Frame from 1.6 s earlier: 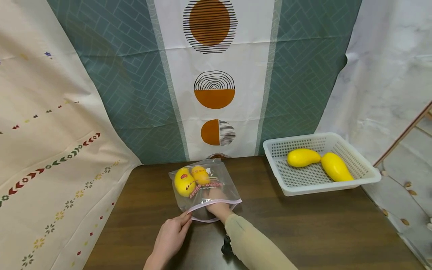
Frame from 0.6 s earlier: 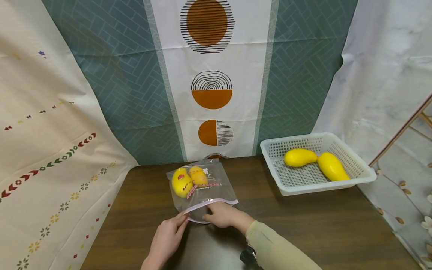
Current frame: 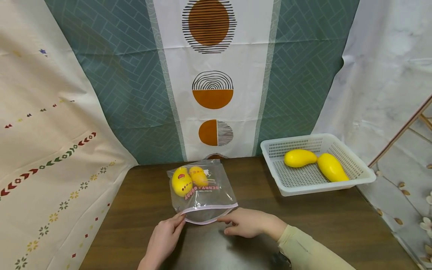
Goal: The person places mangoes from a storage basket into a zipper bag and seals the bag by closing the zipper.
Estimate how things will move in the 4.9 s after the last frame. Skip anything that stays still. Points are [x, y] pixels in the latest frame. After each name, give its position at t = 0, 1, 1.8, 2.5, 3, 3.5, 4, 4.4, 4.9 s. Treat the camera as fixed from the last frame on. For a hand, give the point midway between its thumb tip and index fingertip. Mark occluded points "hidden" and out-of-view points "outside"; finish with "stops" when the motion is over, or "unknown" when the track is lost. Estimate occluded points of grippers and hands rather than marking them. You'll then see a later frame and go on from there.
right hand: [219, 229] [274, 183] [310, 171] [327, 170] [329, 167] [326, 170] stops

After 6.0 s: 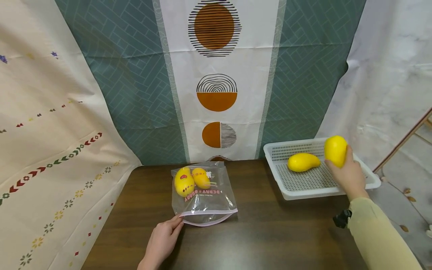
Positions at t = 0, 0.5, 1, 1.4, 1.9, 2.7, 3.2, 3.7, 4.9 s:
large yellow mango: [336, 152] [319, 151] [302, 157] [290, 166] [274, 180] [255, 209] [246, 219] [239, 222] [210, 218]
right hand: [338, 153] [322, 152] [305, 158] [291, 168] [274, 182] [254, 210] [246, 220] [240, 223] [211, 220]

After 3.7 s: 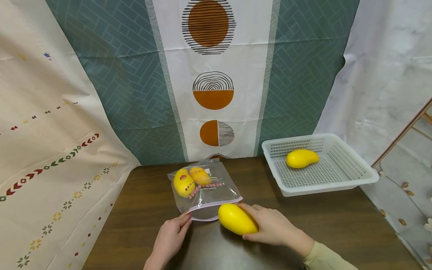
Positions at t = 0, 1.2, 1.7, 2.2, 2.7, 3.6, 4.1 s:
large yellow mango: [238, 220] [208, 216] [211, 205] [218, 195] [218, 188] [218, 184] [216, 184]
right hand: [238, 221] [210, 219] [210, 209] [215, 201] [216, 196] [219, 192] [219, 193]

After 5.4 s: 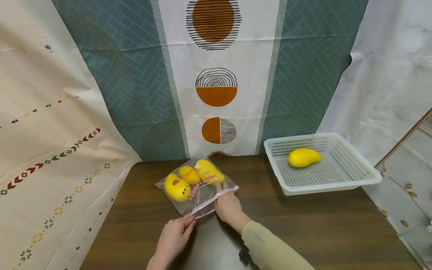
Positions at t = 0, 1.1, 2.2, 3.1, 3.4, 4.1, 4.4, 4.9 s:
left hand: [194, 219] [193, 222] [189, 218] [182, 215] [180, 216] [176, 219] stops
right hand: [214, 191] [210, 189] [218, 201] [241, 197] [264, 182] [297, 166] [301, 167] [302, 164]

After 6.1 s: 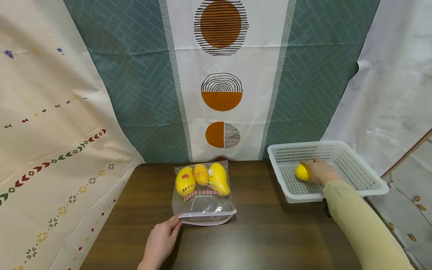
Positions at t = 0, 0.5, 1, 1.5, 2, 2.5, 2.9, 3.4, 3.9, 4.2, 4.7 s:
yellow mango: [308, 172] [307, 172] [307, 173] [307, 173] [307, 173] [307, 173] [307, 172] [307, 172] [306, 171] [303, 166] [297, 166]
right hand: [304, 172] [304, 173] [303, 174] [303, 174] [304, 174] [304, 174] [304, 174] [304, 174] [302, 171] [299, 167] [293, 166]

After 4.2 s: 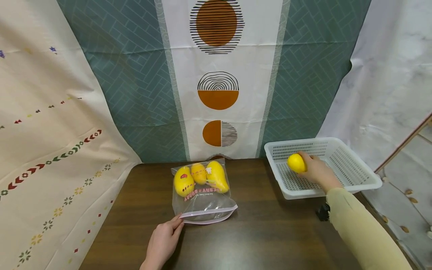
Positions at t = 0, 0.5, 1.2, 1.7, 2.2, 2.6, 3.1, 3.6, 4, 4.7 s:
yellow mango: [300, 163] [294, 163] [290, 164] [284, 170] [268, 185] [244, 206] [222, 230] [214, 239] [213, 235] [211, 224]
right hand: [296, 164] [290, 163] [288, 165] [281, 172] [265, 188] [242, 209] [220, 232] [211, 240] [209, 238] [207, 226]

